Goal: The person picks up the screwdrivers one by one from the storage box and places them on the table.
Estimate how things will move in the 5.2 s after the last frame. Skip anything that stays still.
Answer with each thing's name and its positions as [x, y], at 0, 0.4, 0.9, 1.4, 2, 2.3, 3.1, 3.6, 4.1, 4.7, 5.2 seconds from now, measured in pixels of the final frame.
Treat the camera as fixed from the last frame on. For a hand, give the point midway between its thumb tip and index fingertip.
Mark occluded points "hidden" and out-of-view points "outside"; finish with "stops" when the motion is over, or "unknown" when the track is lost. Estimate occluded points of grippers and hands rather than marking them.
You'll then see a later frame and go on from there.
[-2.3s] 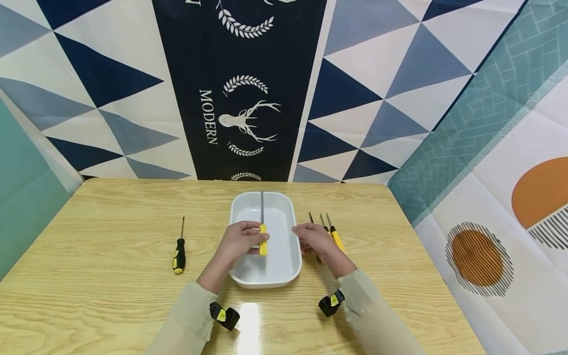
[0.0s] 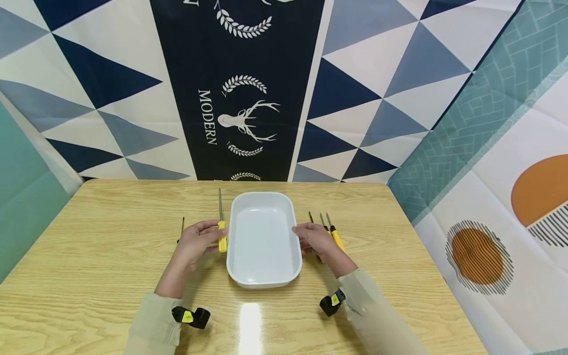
yellow-handled screwdriver: [222, 224] [219, 225] [217, 229] [213, 233] [209, 235] [207, 236] [207, 237] [211, 238] [214, 239] [216, 240] hidden
left hand: [232, 225] [230, 227] [227, 230] [223, 234] [219, 237] [217, 238] [217, 240] [221, 242] [224, 243] [225, 245] unknown

